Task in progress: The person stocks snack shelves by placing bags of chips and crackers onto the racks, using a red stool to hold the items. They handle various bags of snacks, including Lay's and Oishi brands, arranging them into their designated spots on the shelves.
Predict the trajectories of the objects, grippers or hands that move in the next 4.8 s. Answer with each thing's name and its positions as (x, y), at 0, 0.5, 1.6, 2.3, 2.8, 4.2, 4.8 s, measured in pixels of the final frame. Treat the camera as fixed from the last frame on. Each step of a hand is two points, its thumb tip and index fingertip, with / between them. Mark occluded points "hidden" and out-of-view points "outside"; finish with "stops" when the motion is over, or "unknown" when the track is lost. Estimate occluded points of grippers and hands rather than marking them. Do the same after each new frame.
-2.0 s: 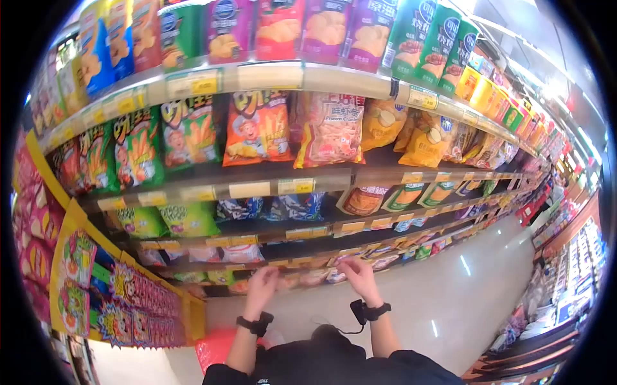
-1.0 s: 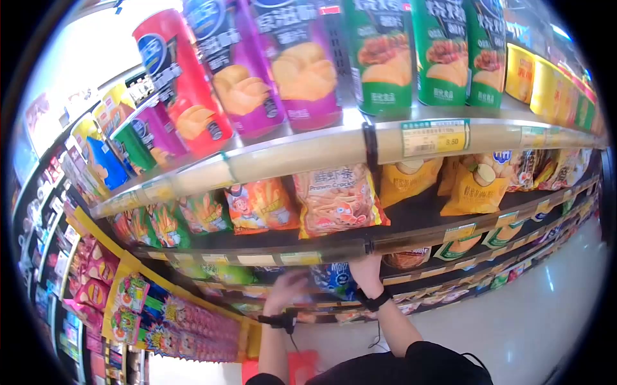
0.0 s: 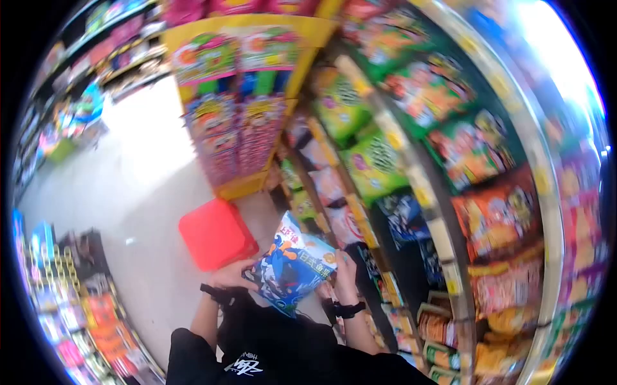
blue Oishi snack bag: (291, 265) (195, 241) (219, 233) stops
blue Oishi snack bag: hidden hidden hidden (389, 235) (373, 252) (199, 226) (198, 222)
left hand: (257, 285)/(263, 264) (182, 262)/(185, 258) (370, 238)/(372, 231) (378, 217)/(378, 202) (328, 235)/(330, 239) (179, 239)/(184, 239) (182, 238)/(181, 247)
right hand: (340, 248)/(333, 250) (225, 217)/(226, 224) (430, 266)/(434, 265) (439, 239)/(444, 237) (421, 267)/(421, 264) (234, 208)/(237, 211) (299, 234)/(296, 238)

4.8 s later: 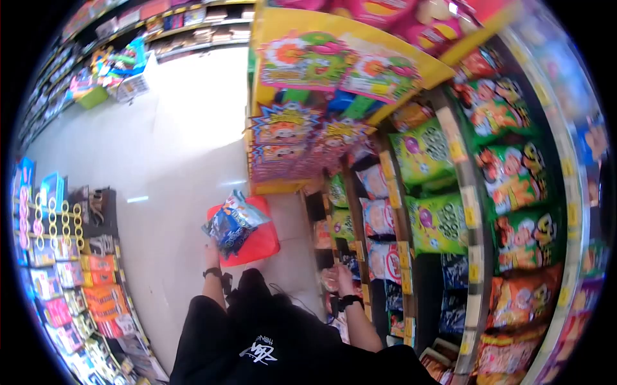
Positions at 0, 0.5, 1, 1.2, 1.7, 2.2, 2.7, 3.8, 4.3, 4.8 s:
blue Oishi snack bag: hidden hidden hidden hidden (436, 321) (430, 328) (388, 287) (223, 233) (254, 230) (414, 293)
left hand: (214, 235)/(209, 241) (337, 247)/(337, 244) (386, 295)/(387, 295) (375, 278)/(375, 277) (361, 274)/(361, 274) (376, 295)/(377, 291) (345, 280)/(349, 277) (196, 251)/(200, 252) (218, 242)/(219, 245) (370, 279)/(368, 283)
right hand: (339, 261)/(334, 263) (425, 297)/(423, 293) (443, 320)/(450, 321) (444, 320)/(451, 321) (444, 321)/(451, 321) (435, 337)/(439, 334) (394, 309)/(403, 297) (263, 219)/(265, 221) (304, 227)/(305, 227) (447, 316)/(447, 314)

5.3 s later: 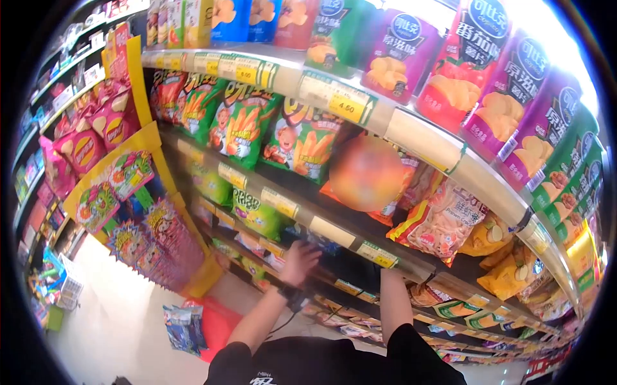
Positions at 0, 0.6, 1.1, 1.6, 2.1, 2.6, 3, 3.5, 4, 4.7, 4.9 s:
blue Oishi snack bag: (179, 328) (179, 328) (179, 328) (182, 322) (324, 284) (360, 274) hidden hidden hidden hidden hidden
left hand: (300, 239)/(307, 240) (227, 296)/(237, 297) (173, 352)/(176, 352) (186, 345)/(185, 342) (277, 298)/(278, 298) (339, 270)/(341, 274) (356, 248)/(367, 248) (357, 248)/(364, 244) (238, 319)/(246, 318) (181, 348)/(185, 350) (177, 342)/(180, 344)
right hand: (390, 219)/(392, 215) (330, 243)/(330, 242) (181, 305)/(183, 300) (198, 307)/(201, 307) (371, 275)/(373, 274) (392, 252)/(397, 247) (382, 255)/(387, 249) (382, 253)/(387, 246) (279, 296)/(279, 291) (200, 309)/(201, 312) (194, 302)/(194, 306)

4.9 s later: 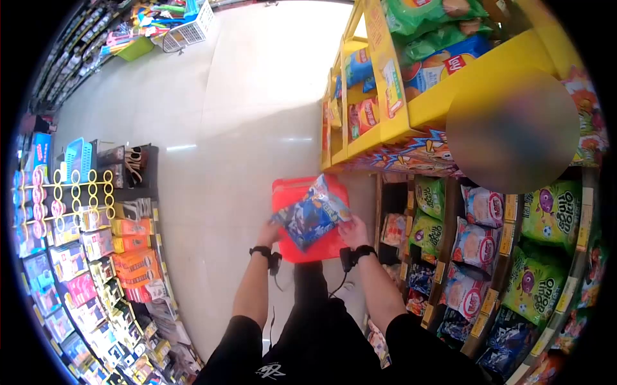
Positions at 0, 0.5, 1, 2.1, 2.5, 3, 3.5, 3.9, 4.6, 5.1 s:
blue Oishi snack bag: (311, 215) (373, 252) (471, 372) (483, 373) stops
left hand: (280, 218)/(278, 218) (340, 245)/(345, 237) (451, 357)/(456, 341) (472, 384)/(481, 368) (393, 349)/(400, 341) (167, 253)/(178, 245) (165, 251)/(178, 244) (161, 254)/(170, 249) (185, 276)/(193, 274) (181, 263)/(187, 262)
right hand: (353, 211)/(347, 211) (396, 281)/(398, 272) outside outside (415, 384)/(421, 382) (327, 381)/(332, 376) outside/(325, 382) outside (289, 361)/(288, 358) (264, 359)/(263, 354)

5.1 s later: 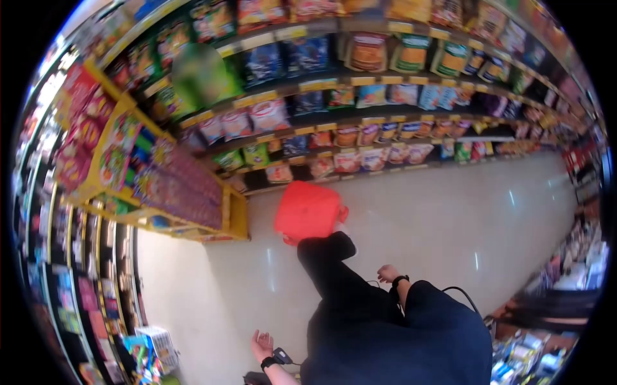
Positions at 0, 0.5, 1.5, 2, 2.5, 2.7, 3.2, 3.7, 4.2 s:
left hand: (254, 331)/(257, 327) (272, 296)/(275, 294) (341, 213)/(341, 214) (374, 202)/(373, 205) (402, 176)/(401, 181) (416, 161)/(414, 165) (480, 210)/(476, 215) (498, 196)/(498, 200) (510, 164)/(510, 167)
right hand: (378, 270)/(377, 271) (407, 288)/(405, 288) (454, 255)/(451, 255) (458, 256)/(456, 256) (461, 269)/(458, 269) (476, 264)/(473, 264) (516, 237)/(514, 238) (506, 271)/(497, 271) (537, 222)/(535, 222)

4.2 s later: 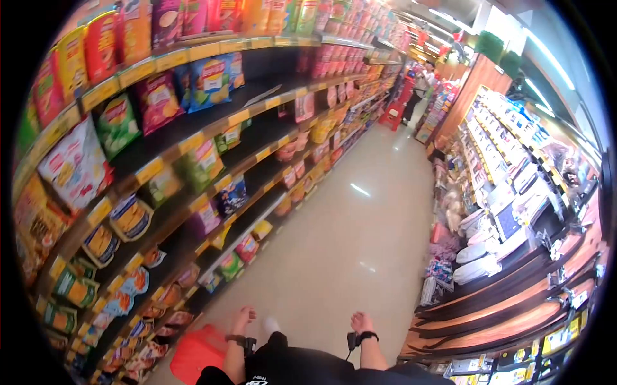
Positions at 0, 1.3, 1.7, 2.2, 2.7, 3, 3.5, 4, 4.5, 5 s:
green Lay's chip bag: (203, 166) (206, 173) (200, 175) (200, 176) (208, 171) (215, 170) (225, 177) (225, 207) (233, 239) (200, 242)
left hand: (251, 307)/(255, 308) (197, 188)/(190, 187) (193, 187)/(191, 188) (191, 184)/(189, 185) (202, 182)/(190, 185) (216, 186)/(200, 192) (232, 199)/(220, 205) (238, 226)/(224, 236) (252, 251)/(240, 260) (221, 259)/(207, 267)
right hand: (361, 308)/(357, 309) (222, 168)/(220, 164) (215, 164)/(214, 163) (220, 166)/(220, 166) (224, 165)/(217, 165) (230, 166)/(224, 169) (242, 179)/(234, 181) (243, 207)/(231, 207) (246, 237)/(233, 233) (217, 231)/(202, 230)

